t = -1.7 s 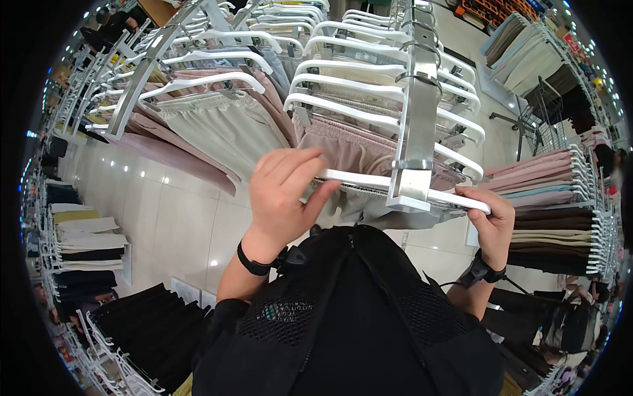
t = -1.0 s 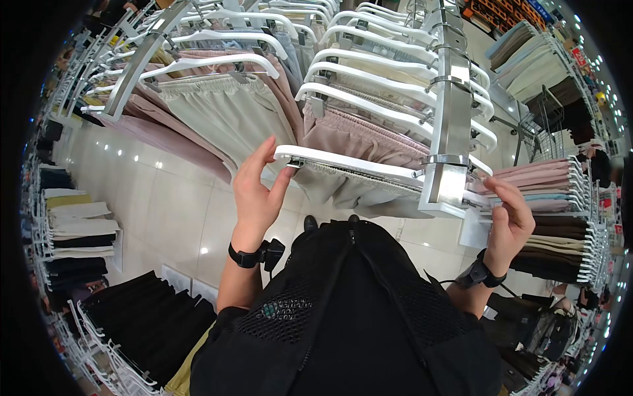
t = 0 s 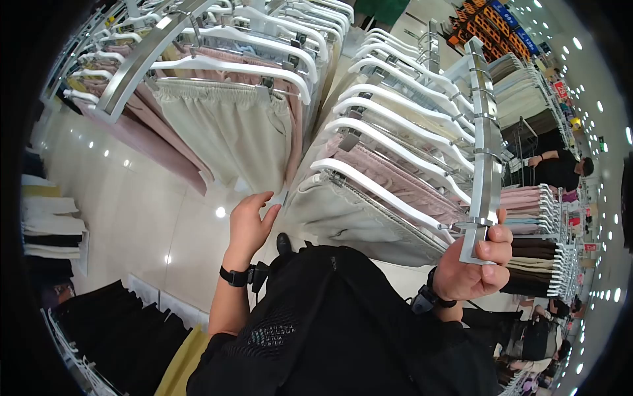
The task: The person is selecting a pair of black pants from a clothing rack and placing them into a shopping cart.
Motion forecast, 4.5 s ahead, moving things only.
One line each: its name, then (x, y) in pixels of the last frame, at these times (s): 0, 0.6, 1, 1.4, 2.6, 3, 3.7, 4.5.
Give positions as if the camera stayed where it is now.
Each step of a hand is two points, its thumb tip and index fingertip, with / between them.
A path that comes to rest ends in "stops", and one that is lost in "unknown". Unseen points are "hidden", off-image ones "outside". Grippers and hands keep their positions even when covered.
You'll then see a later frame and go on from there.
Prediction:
left hand: (278, 207)/(271, 196) (282, 203)/(278, 192) (302, 213)/(301, 202) (298, 226)/(293, 218) (255, 260)/(247, 262) (249, 238)/(245, 244) (279, 208)/(275, 210) (256, 250)/(256, 245)
right hand: (472, 268)/(477, 272) (474, 261)/(475, 258) (475, 257)/(479, 254) (471, 258)/(482, 254) (470, 258)/(483, 251) (484, 263)/(496, 256) (477, 263)/(490, 261) (268, 355)/(268, 356)

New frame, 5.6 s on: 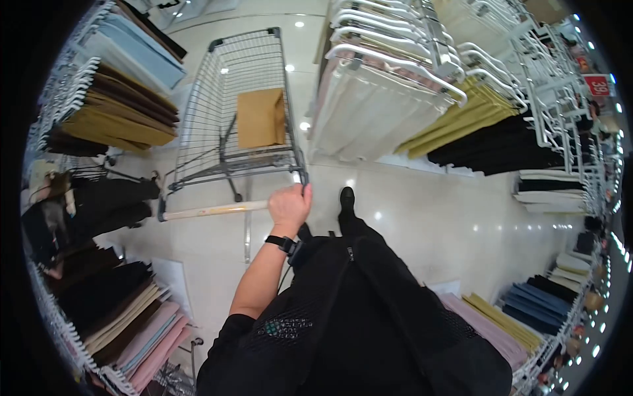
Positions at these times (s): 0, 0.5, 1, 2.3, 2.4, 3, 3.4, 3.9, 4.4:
wire shopping cart: (237, 124) (244, 107) (261, 113) (287, 156) (301, 152) (363, 201) (393, 247) (427, 256) (438, 255)
left hand: (309, 187)/(299, 197) (301, 170)/(294, 179) (308, 179)/(300, 189) (362, 159)/(338, 175) (377, 154)/(352, 170) (446, 205)/(429, 208) (465, 242)/(459, 242) (494, 232)/(490, 232) (481, 299)/(479, 299)
right hand: (397, 280)/(398, 277) (407, 242)/(407, 238) (418, 247)/(417, 245) (472, 265)/(469, 266) (491, 248)/(487, 249) (497, 243)/(495, 242) (513, 223)/(510, 220) (508, 259)/(506, 254) (503, 251)/(500, 244)

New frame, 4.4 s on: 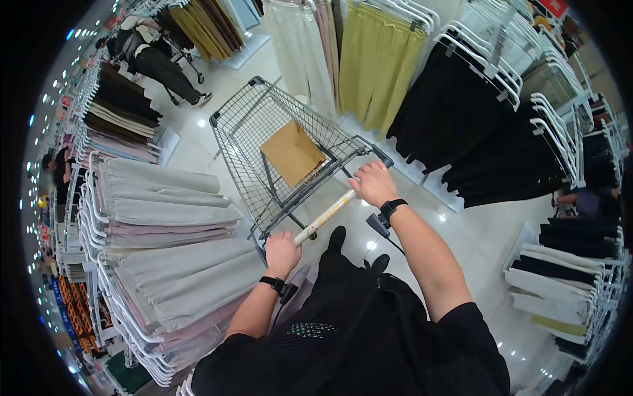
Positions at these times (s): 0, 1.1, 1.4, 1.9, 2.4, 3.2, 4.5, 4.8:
wire shopping cart: (285, 153) (362, 174) (365, 177) (372, 178) (376, 178) (384, 168) (400, 226) (403, 234)
left hand: (296, 243)/(292, 239) (351, 242)/(347, 232) (290, 241)/(288, 238) (276, 257)/(275, 260) (265, 218)/(265, 221) (264, 146)/(263, 150) (278, 116)/(275, 117) (290, 110)/(285, 114)
right hand: (351, 180)/(358, 178) (411, 236)/(416, 228) (422, 252)/(425, 241) (440, 269)/(439, 259) (448, 281)/(463, 268) (320, 176)/(335, 174) (317, 220)/(326, 222) (356, 189)/(363, 204)

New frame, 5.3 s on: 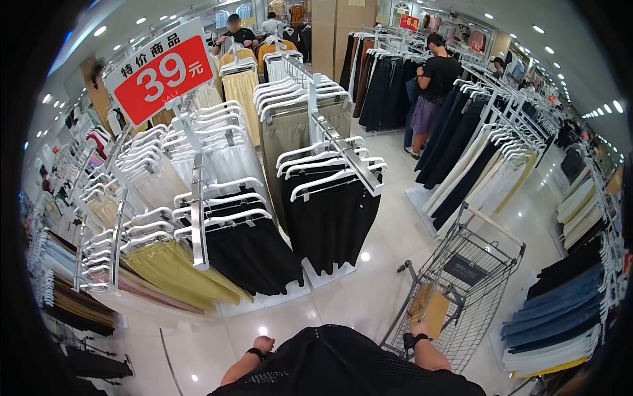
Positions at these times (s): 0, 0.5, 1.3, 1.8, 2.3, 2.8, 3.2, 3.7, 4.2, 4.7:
wire shopping cart: (455, 295) (462, 284) (421, 249) (426, 219) (434, 198) (429, 192) (413, 208) (385, 171) stops
black pants on white hanger: (334, 223) (334, 223) (334, 223) (334, 223) (334, 223) (334, 223) (334, 223) (334, 223) (328, 193) (326, 194)
left hand: (274, 340)/(273, 345) (283, 346)/(281, 351) (277, 316)/(276, 323) (276, 321)/(272, 320) (295, 285)/(292, 291) (305, 311)/(303, 310) (291, 317)/(288, 318) (284, 311)/(286, 318) (293, 257)/(291, 257) (292, 197)/(285, 184)
right hand: (413, 326)/(422, 315) (407, 311)/(412, 305) (396, 305)/(402, 294) (399, 292)/(399, 282) (395, 278)/(398, 269) (393, 281)/(393, 276) (391, 285)/(394, 278) (392, 241)/(397, 228) (364, 174)/(363, 160) (352, 183)/(351, 174)

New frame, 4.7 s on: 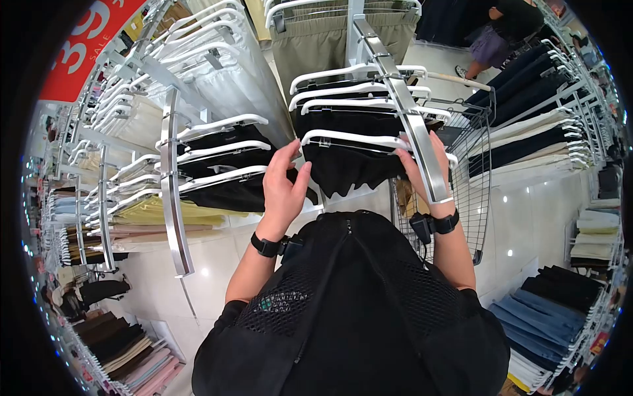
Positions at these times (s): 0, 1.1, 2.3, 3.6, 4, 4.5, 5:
black pants on white hanger: (361, 161) (374, 176) (382, 187) stops
black pants on white hanger: (351, 121) (351, 121) (366, 155) (375, 178) stops
left hand: (308, 165)/(299, 142) (336, 172)/(336, 163) (341, 182)/(330, 150) (343, 180)/(340, 163) (343, 176)/(339, 159) (345, 174)/(340, 158) (346, 170)/(341, 155)
right hand: (402, 152)/(405, 139) (438, 134)/(434, 123) (419, 163)/(411, 150) (427, 163)/(427, 158) (427, 162)/(425, 155) (458, 192)/(444, 155) (418, 185)/(416, 168)

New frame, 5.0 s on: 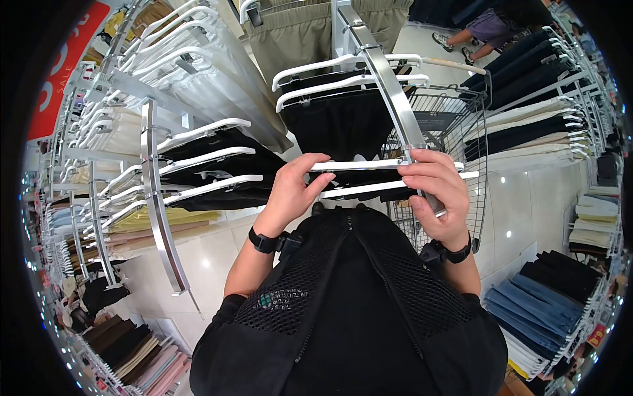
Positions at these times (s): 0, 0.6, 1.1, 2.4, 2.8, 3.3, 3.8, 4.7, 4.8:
black pants on white hanger: (368, 172) (369, 174) (369, 174) (368, 176) (368, 177) (367, 177) (362, 175) (353, 140) (353, 139)
left hand: (333, 175)/(328, 159) (334, 179)/(327, 162) (333, 180)/(327, 162) (332, 186)/(326, 170) (332, 188)/(326, 171) (323, 185)/(327, 175) (323, 178)/(324, 166) (317, 126)/(314, 118) (318, 125)/(315, 117)

